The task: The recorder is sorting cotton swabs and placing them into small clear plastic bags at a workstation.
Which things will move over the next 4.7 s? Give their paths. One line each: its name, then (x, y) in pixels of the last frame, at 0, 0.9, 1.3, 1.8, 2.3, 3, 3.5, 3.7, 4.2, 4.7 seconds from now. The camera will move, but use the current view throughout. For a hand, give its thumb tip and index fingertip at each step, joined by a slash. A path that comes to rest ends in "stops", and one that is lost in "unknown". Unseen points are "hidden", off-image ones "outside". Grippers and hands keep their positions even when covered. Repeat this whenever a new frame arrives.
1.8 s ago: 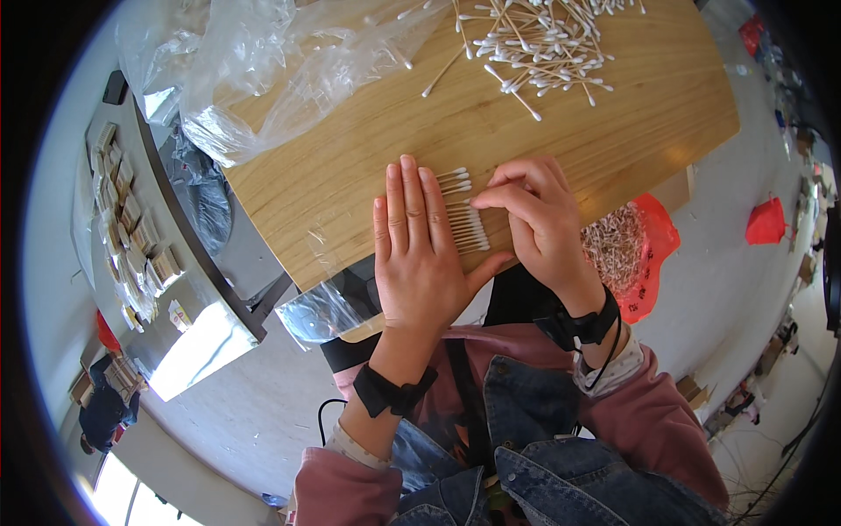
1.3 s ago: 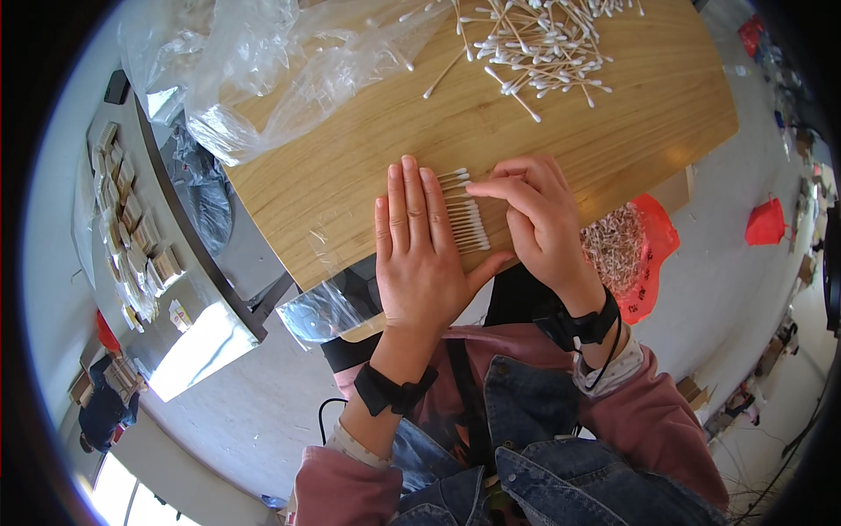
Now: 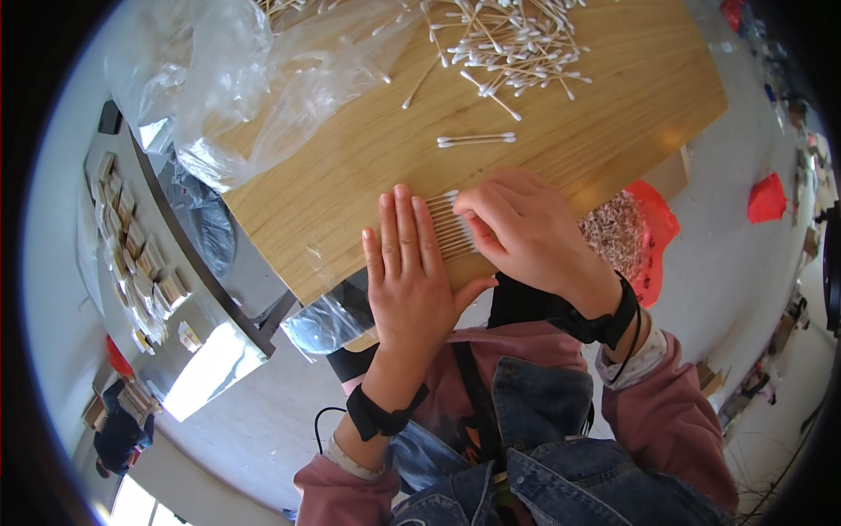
row of cotton swabs: (444, 229) (447, 238) (431, 246) (416, 244) (423, 240) (407, 243) (382, 272) (376, 277) stops
small clear plastic bag: (326, 321) (326, 321) (326, 321) (326, 321) (326, 321) (326, 321) (338, 312) (342, 314) (309, 329) (339, 311)
left hand: (496, 278)/(414, 198) (491, 290)/(412, 211) (364, 295)/(324, 239) (332, 285)/(313, 225) (330, 283)/(309, 223) (322, 286)/(302, 225) (361, 328)/(320, 290) (371, 323)/(333, 289) (386, 295)/(330, 252) (359, 324)/(318, 282)
right hand: (475, 216)/(471, 202) (677, 240)/(680, 223) (449, 210)/(452, 155) (412, 181)/(392, 132) (521, 159)/(530, 99) (397, 189)/(369, 137) (380, 215)/(343, 173) (373, 218)/(336, 179) (369, 221)/(334, 182) (368, 225)/(327, 189)

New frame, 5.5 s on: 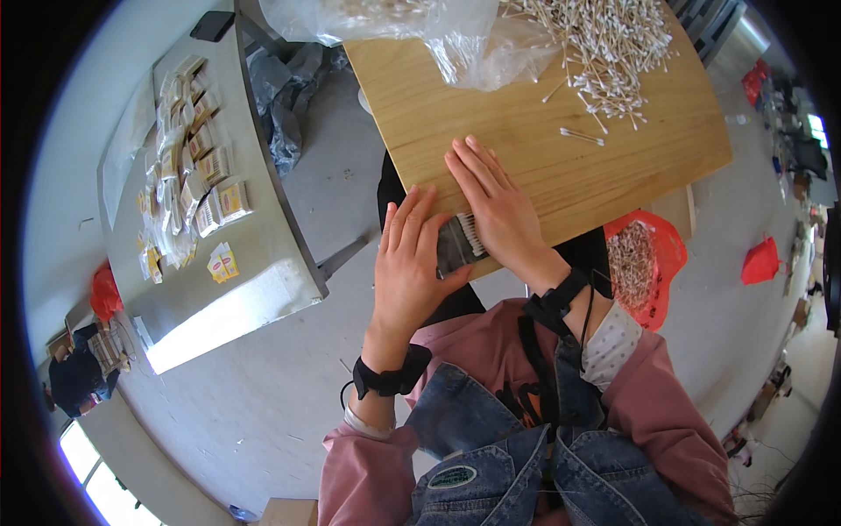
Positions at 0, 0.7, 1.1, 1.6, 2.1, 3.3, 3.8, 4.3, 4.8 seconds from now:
row of cotton swabs: (474, 233) (465, 238) (459, 240) (461, 240) (461, 241) (472, 235) (473, 236) (472, 237) (465, 240)
small clear plastic bag: (447, 247) (443, 251) (439, 254) (440, 255) (440, 255) (406, 260) (408, 259) (409, 258) (431, 255)
left hand: (460, 263)/(445, 217) (458, 266)/(445, 217) (456, 264)/(446, 217) (459, 267)/(446, 218) (459, 266)/(447, 218) (490, 278)/(450, 222) unknown
right hand: (470, 193)/(455, 153) (453, 198)/(435, 159) (447, 198)/(435, 161) (458, 196)/(447, 155) (458, 191)/(457, 152) (491, 178)/(490, 144) (491, 200)/(481, 167) (487, 211)/(470, 177) (468, 182)/(460, 141)

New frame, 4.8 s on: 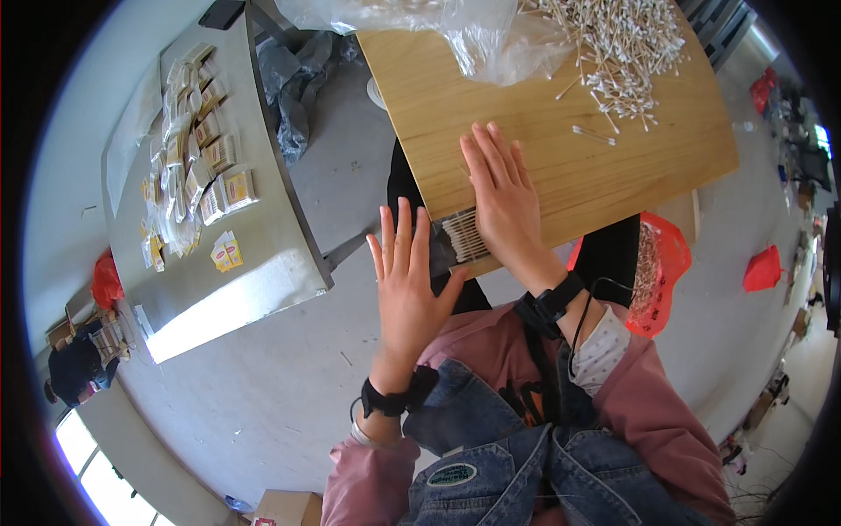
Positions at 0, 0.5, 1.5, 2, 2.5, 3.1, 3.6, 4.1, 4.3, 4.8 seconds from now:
small clear plastic bag: (439, 249) (442, 255) (418, 248) stops
yellow paper label: hidden hidden hidden (225, 256) (225, 256) (224, 259) (221, 266) (222, 271) (224, 281) (490, 289)
left hand: (448, 266)/(410, 206) (466, 259)/(455, 214) (433, 218)/(422, 246) (445, 240)/(420, 240) (244, 256)/(226, 255) (226, 258)/(225, 267) (225, 266)/(207, 262) (233, 269)/(220, 267) (226, 273)/(219, 273) (475, 288)/(477, 280)
right hand: (477, 176)/(471, 134) (467, 194)/(451, 146) unknown

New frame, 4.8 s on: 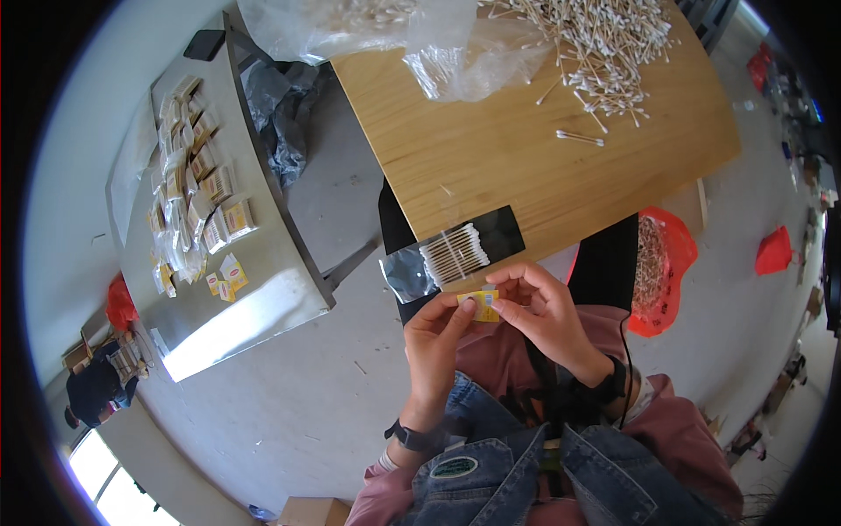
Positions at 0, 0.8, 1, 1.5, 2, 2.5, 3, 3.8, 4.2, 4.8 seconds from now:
yellow paper label: (480, 306) (493, 330) (489, 343) (486, 325) (481, 249) (466, 250) (464, 250) (453, 257) (457, 256) (450, 255)
left hand: (469, 303)/(471, 294) (502, 333)/(477, 306) (492, 333)/(465, 307) (484, 325)/(459, 302) (444, 269)/(434, 256) (447, 269)/(437, 255) (426, 261)/(398, 241) (431, 259)/(405, 246) (457, 280)/(446, 241) (399, 244)/(411, 264)
right hand: (497, 303)/(491, 281) (503, 336)/(500, 319) (499, 340)/(497, 320) (492, 314)/(496, 302) (487, 239)/(502, 231) (474, 241)/(487, 235) (475, 241)/(485, 235) (471, 248)/(473, 234) (509, 233)/(486, 196) (502, 240)/(481, 198)

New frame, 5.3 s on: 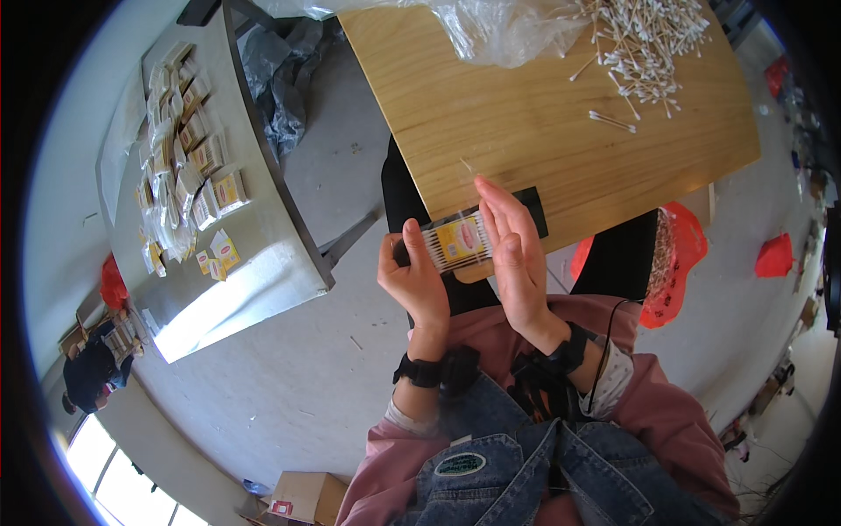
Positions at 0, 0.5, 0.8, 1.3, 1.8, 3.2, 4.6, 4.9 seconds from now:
row of cotton swabs: (457, 242) (459, 240) (461, 239) (436, 247) stops
yellow paper label: (459, 239) (458, 237) (459, 238) (439, 245) stops
bunch of cotton swabs: hidden hidden hidden hidden (643, 89) (616, 106) (574, 131) (561, 119)
left hand: (407, 218)/(418, 244) (465, 263)/(450, 211) (472, 265)/(456, 214) (562, 189)/(571, 150) (623, 105)/(632, 78) (582, 125)/(583, 116) (581, 178)/(555, 101) (583, 148)/(537, 74)
right hand: (511, 238)/(488, 180) (517, 236)/(489, 181) (524, 237)/(489, 182) (613, 134)/(619, 129) (640, 112)/(650, 76) (638, 109)/(635, 98) (601, 130)/(594, 109) (623, 154)/(622, 133)

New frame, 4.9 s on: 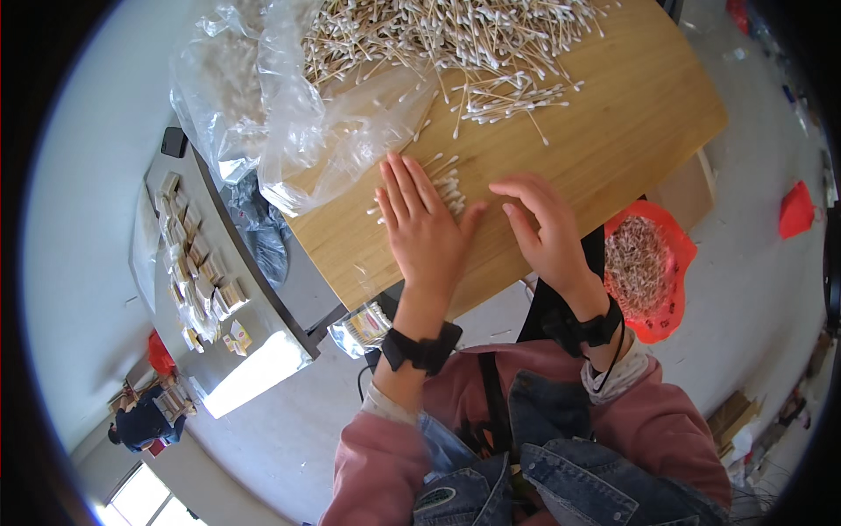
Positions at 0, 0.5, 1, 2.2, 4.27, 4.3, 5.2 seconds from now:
bunch of cotton swabs: (440, 195) (448, 211) (439, 219) (439, 217) (440, 215) (444, 214) (432, 226)
left hand: (484, 207)/(409, 160) (464, 215)/(405, 173) (353, 247)/(344, 216) (435, 256)/(425, 253) (508, 271)/(439, 219) (504, 270)/(435, 219) (371, 245)/(366, 195)
right hand: (511, 207)/(499, 188) (510, 216)/(506, 187) (456, 219)/(473, 154) (473, 249)/(459, 236) (657, 248)/(661, 235) (655, 236)/(660, 220) (487, 194)/(462, 161)

